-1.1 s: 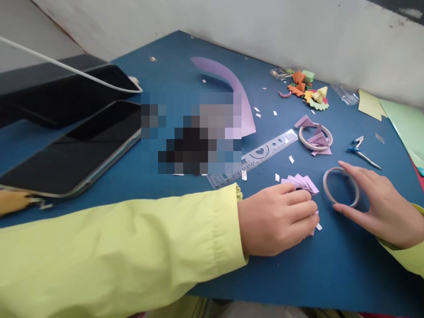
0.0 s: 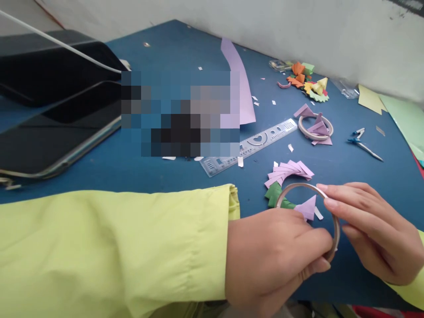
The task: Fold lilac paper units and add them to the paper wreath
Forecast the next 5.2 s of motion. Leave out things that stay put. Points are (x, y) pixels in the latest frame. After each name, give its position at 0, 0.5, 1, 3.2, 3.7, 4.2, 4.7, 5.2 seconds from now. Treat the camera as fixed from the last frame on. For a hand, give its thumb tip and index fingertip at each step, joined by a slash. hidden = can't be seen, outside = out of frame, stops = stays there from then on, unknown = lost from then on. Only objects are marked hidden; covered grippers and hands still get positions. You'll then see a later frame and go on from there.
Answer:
thin roll of white tape: (308, 223) (314, 252) (313, 250) (288, 143) (306, 165) stops
small piece of tape: hidden hidden hidden (322, 219) (321, 186) (315, 192) (311, 197) (316, 197)
left hand: (324, 269)/(321, 277) (327, 270)/(320, 276) (336, 240)/(318, 233) (308, 150)/(305, 157) (313, 192)/(308, 207) (314, 200)/(317, 219) (303, 204)/(308, 221) (311, 197)/(308, 214)
right hand: (338, 242)/(323, 203) (339, 245)/(312, 217) (345, 250)/(327, 239) (339, 238)/(326, 236) (355, 202)/(326, 188) (348, 214)/(318, 200) (349, 212)/(314, 206) (352, 200)/(320, 200)

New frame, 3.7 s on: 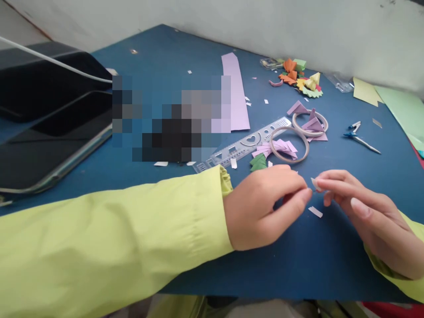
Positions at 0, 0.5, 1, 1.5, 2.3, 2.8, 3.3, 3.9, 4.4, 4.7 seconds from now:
lilac and green paper wreath: (273, 154) (273, 154) (273, 154) (273, 154) (285, 153) (298, 177) (300, 178) (298, 178) (298, 183) (291, 182)
small piece of tape: (315, 184) (309, 190) (305, 196) (310, 195) (316, 190) hidden hidden hidden hidden hidden
left hand: (307, 190)/(303, 206) (308, 199)/(313, 217) (298, 203)/(303, 220) (305, 195)/(303, 212) (291, 172)/(298, 172) (299, 212)/(305, 205) (302, 217)/(300, 212) (304, 216)/(291, 217) (306, 225)/(294, 223) (300, 228)/(290, 228)
right hand: (350, 198)/(319, 186) (342, 211)/(311, 198) (344, 208)/(308, 205) (347, 196)/(314, 198) (346, 204)/(322, 197) (326, 227)/(312, 213) (318, 230)/(306, 213) (321, 237)/(305, 212) (354, 210)/(329, 210) (324, 213)/(306, 217)

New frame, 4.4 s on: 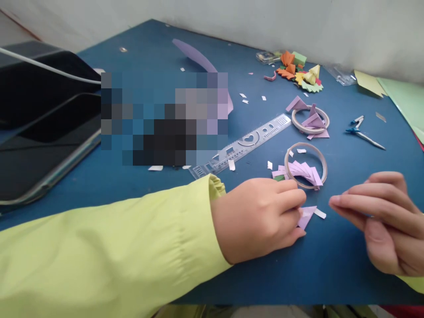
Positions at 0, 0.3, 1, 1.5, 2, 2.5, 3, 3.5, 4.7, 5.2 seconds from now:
lilac and green paper wreath: (299, 184) (292, 182) (297, 191) (296, 188) (299, 189) (297, 186) (299, 182) (299, 183) (290, 179) (288, 176)
thin roll of white tape: (305, 165) (305, 165) (306, 177) (361, 162) (374, 149) stops
folded lilac paper unit: (313, 121) (313, 121) (313, 121) (313, 121) (313, 121) (313, 121) (312, 120) (315, 126) (312, 215) (308, 275)
left hand: (308, 227)/(296, 225) (303, 231)/(292, 230) (313, 255)/(311, 233) (310, 246)/(312, 228) (315, 249)/(308, 229) (314, 246)/(308, 226) (308, 232)/(312, 221) (308, 238)/(315, 224) (305, 195)/(298, 227) (312, 202)/(314, 228)
right hand: (360, 211)/(333, 212) (327, 215)/(309, 219) (320, 204)/(321, 190) (354, 166)/(367, 185) (324, 126)/(325, 125) (319, 123)/(317, 109) (314, 126)/(306, 113) (318, 130)/(316, 126) (327, 223)/(302, 205) (322, 213)/(308, 193)

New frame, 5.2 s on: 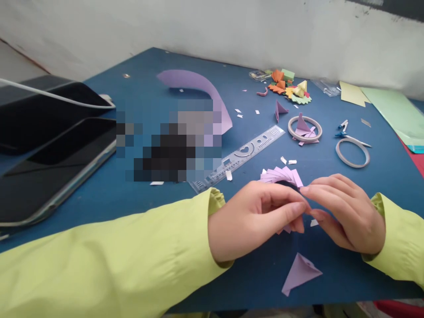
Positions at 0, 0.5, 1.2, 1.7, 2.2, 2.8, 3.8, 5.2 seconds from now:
lilac and green paper wreath: (281, 182) (277, 196) (277, 196) (285, 178) (291, 174) (302, 169) (287, 168) (297, 172)
folded lilac paper unit: (301, 272) (308, 256) (310, 223) (317, 193) (311, 205) (325, 189) (328, 193) (321, 198)
left hand: (303, 205)/(306, 228) (303, 272)/(283, 276) (302, 230)/(291, 223) (298, 217)/(283, 204) (305, 219)/(290, 206) (296, 210)/(274, 239) (307, 196)/(300, 211) (305, 207)/(303, 207)
right hand: (313, 214)/(299, 196) (316, 215)/(300, 202) (310, 226)/(311, 230) (307, 201)/(307, 201) (304, 211)/(306, 214) (316, 195)/(316, 196) (322, 196)/(322, 204) (317, 201)/(313, 204)

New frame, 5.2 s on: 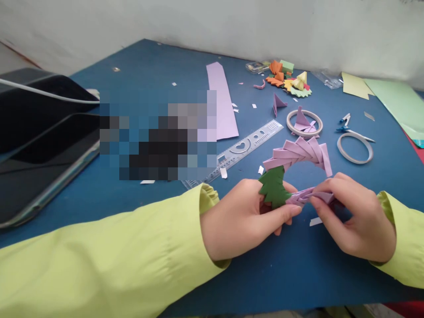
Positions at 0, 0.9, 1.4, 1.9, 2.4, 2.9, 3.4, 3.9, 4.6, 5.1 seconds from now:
lilac and green paper wreath: (295, 170) (296, 169) (294, 165) (294, 165) (295, 165) (295, 165) (295, 167) (301, 180) (312, 209) (285, 254)
folded lilac paper unit: (321, 197) (327, 205) (323, 192) (322, 193) (323, 195) (323, 195) (318, 196) (318, 216) (331, 219) (316, 227)
left hand: (303, 207)/(302, 206) (300, 206)/(297, 209) (301, 204)/(301, 205) (305, 204)/(304, 205) (305, 206)/(302, 207) (305, 206)/(305, 209) (310, 208)/(305, 217) (318, 220)/(282, 252) (303, 228)/(320, 217) (310, 214)/(286, 259)
right hand: (317, 200)/(313, 204) (321, 209)/(319, 215) (321, 204)/(321, 191) (322, 198)/(320, 210) (319, 199)/(327, 217) (317, 199)/(312, 207) (318, 201)/(322, 220) (317, 229)/(311, 208) (331, 227)/(331, 228) (311, 216)/(300, 213)

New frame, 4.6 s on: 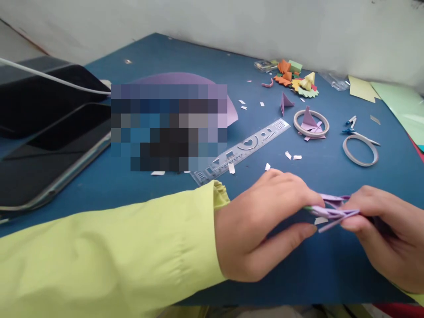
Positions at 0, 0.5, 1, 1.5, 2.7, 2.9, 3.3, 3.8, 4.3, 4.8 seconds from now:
lilac and green paper wreath: (321, 207) (294, 249) (294, 222) (293, 219) (298, 229) (298, 228) (300, 218) (301, 193) (305, 195) (305, 195)
thin roll of white tape: (360, 150) (360, 150) (360, 150) (360, 150) (360, 150) (360, 150) (360, 150) (360, 148) (317, 169) (300, 178)
folded lilac paper unit: (339, 217) (324, 225) (318, 200) (313, 195) (316, 203) (316, 203) (321, 198) (313, 216) (310, 219) (310, 219)
left hand: (311, 225)/(327, 215) (317, 211)/(293, 254) (309, 192)/(291, 217) (310, 188)/(289, 226) (306, 194)/(294, 230) (306, 192)/(291, 230) (312, 196)/(300, 225) (296, 218)/(320, 215) (296, 192)/(323, 186) (298, 210)/(310, 213)
right hand: (339, 225)/(338, 227) (319, 214)/(308, 211) (311, 189)/(320, 199) (311, 191)/(321, 203) (303, 215)/(308, 215) (301, 212)/(308, 215) (308, 201)/(315, 211) (339, 154)/(338, 152) (332, 204)/(313, 204) (330, 197)/(319, 175)

